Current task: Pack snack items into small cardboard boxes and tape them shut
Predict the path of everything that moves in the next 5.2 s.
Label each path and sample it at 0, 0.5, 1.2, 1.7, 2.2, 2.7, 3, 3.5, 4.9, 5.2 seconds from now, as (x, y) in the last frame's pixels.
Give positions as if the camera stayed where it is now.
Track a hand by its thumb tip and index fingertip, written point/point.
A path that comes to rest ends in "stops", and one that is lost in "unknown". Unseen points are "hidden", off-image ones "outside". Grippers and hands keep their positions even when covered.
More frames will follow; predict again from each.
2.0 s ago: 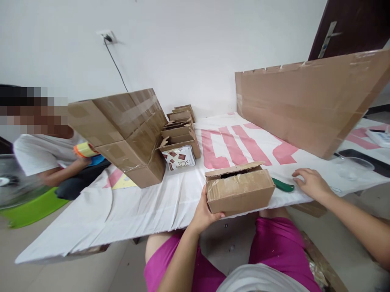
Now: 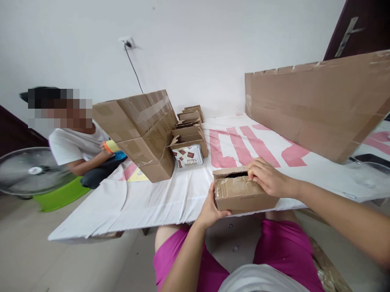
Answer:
left hand: (231, 214)/(215, 181) (231, 214)/(215, 181) (231, 214)/(214, 181) (231, 213)/(214, 180) (231, 214)/(215, 180) (232, 213)/(216, 181) (231, 213)/(216, 181) (231, 211)/(216, 181) (239, 187)/(246, 182) (260, 186)/(256, 187)
right hand: (254, 177)/(253, 182) (250, 178)/(244, 178) (253, 177)/(253, 184) (254, 177)/(257, 183) (257, 174)/(251, 169) (253, 179)/(250, 183) (253, 179)/(252, 184) (262, 176)/(259, 182) (271, 191)/(272, 184) (271, 192)/(272, 185)

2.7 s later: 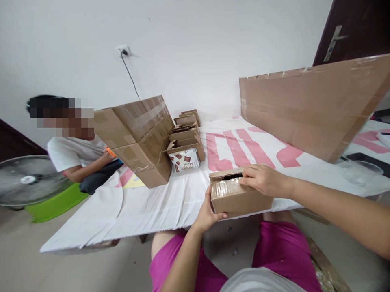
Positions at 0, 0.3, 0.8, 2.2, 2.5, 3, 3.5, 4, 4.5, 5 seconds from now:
small taped cardboard box: (241, 194) (241, 194) (241, 193) (243, 194) (242, 196) (243, 195) (243, 195) (241, 193) (248, 187) (243, 188)
left hand: (228, 216)/(212, 184) (228, 216)/(212, 184) (227, 214)/(213, 185) (232, 190)/(239, 185) (254, 187)/(250, 189) (248, 180)/(250, 182) (256, 181)/(256, 184) (248, 174)/(246, 174) (255, 181)/(256, 182) (239, 234)/(247, 232)
right hand: (247, 181)/(244, 185) (247, 181)/(247, 187) (255, 178)/(253, 184) (265, 193)/(265, 185) (265, 194)/(266, 186) (265, 195)/(267, 189) (266, 196)/(268, 191) (267, 199)/(269, 194) (272, 203)/(280, 186) (315, 192)/(309, 192)

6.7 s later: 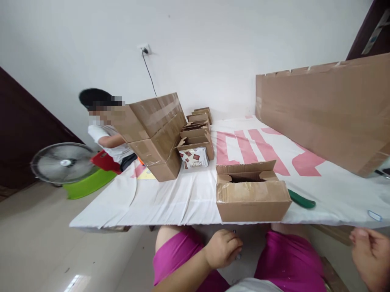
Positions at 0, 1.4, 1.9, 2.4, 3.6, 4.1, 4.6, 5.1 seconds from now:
small taped cardboard box: (252, 195) (252, 200) (249, 198) hidden (197, 165) stops
green and white drink carton: hidden hidden (239, 189) (268, 176) (203, 179) (199, 182) stops
small blue-edged label: hidden hidden hidden (206, 198) (206, 198) (206, 198) (213, 198) (220, 198)
left hand: (238, 249)/(244, 246) (233, 219)/(213, 191) (232, 220)/(217, 184) unknown

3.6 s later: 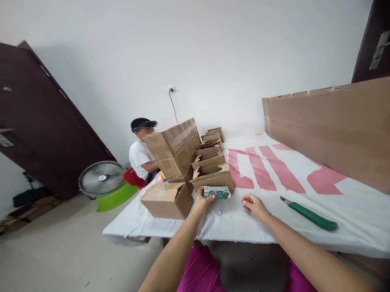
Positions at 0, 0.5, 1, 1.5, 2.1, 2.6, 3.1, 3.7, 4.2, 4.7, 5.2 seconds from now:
small taped cardboard box: (213, 177) (213, 177) (213, 177) (213, 177) (213, 177) (213, 177) (207, 171) (206, 165) stops
green and white drink carton: (216, 193) (213, 196) (215, 196) (215, 196) (214, 196) (212, 194) (208, 186) (208, 178) stops
small blue-edged label: (219, 213) (219, 213) (226, 213) (233, 213) (238, 211) (238, 212) (237, 215) (237, 214) (272, 212) outside (381, 222)
small open cardboard box: (209, 161) (209, 161) (209, 161) (209, 161) (209, 161) (209, 161) (207, 158) (207, 153) stops
left hand: (215, 194)/(207, 188) (209, 201)/(204, 197) (219, 212)/(220, 212) (230, 212)/(232, 212) (221, 201)/(223, 194) (217, 197)/(215, 191) (211, 189)/(210, 184) (210, 182)/(208, 177) stops
right hand: (241, 200)/(242, 199) (241, 214)/(239, 215) (241, 215)/(239, 217) (236, 214)/(235, 213) (241, 213)/(239, 215) (241, 214)/(239, 216) (240, 215)/(238, 218) (239, 214)/(237, 217) (272, 213)/(276, 217) outside (385, 224)/outside

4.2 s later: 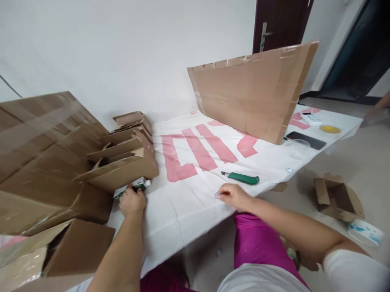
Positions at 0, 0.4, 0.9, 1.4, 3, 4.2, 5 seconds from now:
small taped cardboard box: (52, 255) (52, 255) (52, 255) (52, 255) (167, 205) (207, 196) (211, 198)
green utility knife: (241, 178) (241, 178) (241, 178) (241, 178) (241, 178) (240, 179) (182, 189)
small blue-edged label: (217, 195) (289, 170) (279, 167) (182, 229) hidden hidden hidden
small blue-edged label: (289, 170) (293, 170) (283, 168) (175, 234) hidden hidden hidden
left hand: (140, 190)/(129, 187) (141, 191)/(130, 187) (141, 190)/(131, 185) (186, 233)/(182, 228) (48, 238)/(43, 240) (141, 229)/(149, 215) (137, 232)/(139, 206)
right hand: (217, 196)/(221, 198) (287, 168)/(296, 173) (280, 168)/(286, 172) (184, 230)/(187, 233) (182, 207)/(183, 200) (239, 182)/(240, 175) (179, 193)/(170, 188)

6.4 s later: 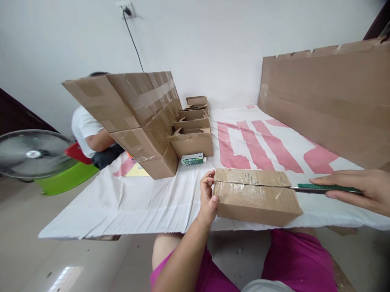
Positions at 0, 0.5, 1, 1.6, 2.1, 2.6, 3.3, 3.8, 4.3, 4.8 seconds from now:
small taped cardboard box: (256, 195) (256, 196) (260, 204) (261, 200) (265, 194) (263, 195) (263, 188) (265, 191) hidden hidden
green utility knife: (326, 188) (322, 190) hidden hidden (324, 213) (324, 213) (324, 213) (324, 213) (324, 213) hidden
white and blue snack bag: hidden hidden (253, 197) (253, 197) (253, 197) (253, 197) (258, 202) (261, 205) (238, 210) (218, 291)
left hand: (216, 197)/(214, 182) (216, 198)/(219, 181) (222, 201)/(217, 211) (225, 204)/(228, 214) (226, 206)/(232, 211) (224, 202)/(232, 209) (241, 218)/(220, 173) (244, 225)/(220, 175) unknown
right hand: (329, 195)/(313, 182) (322, 193)/(315, 187) (306, 194)/(300, 185) (280, 213)/(269, 198) (298, 181)/(292, 176) (277, 187)/(268, 164) unknown

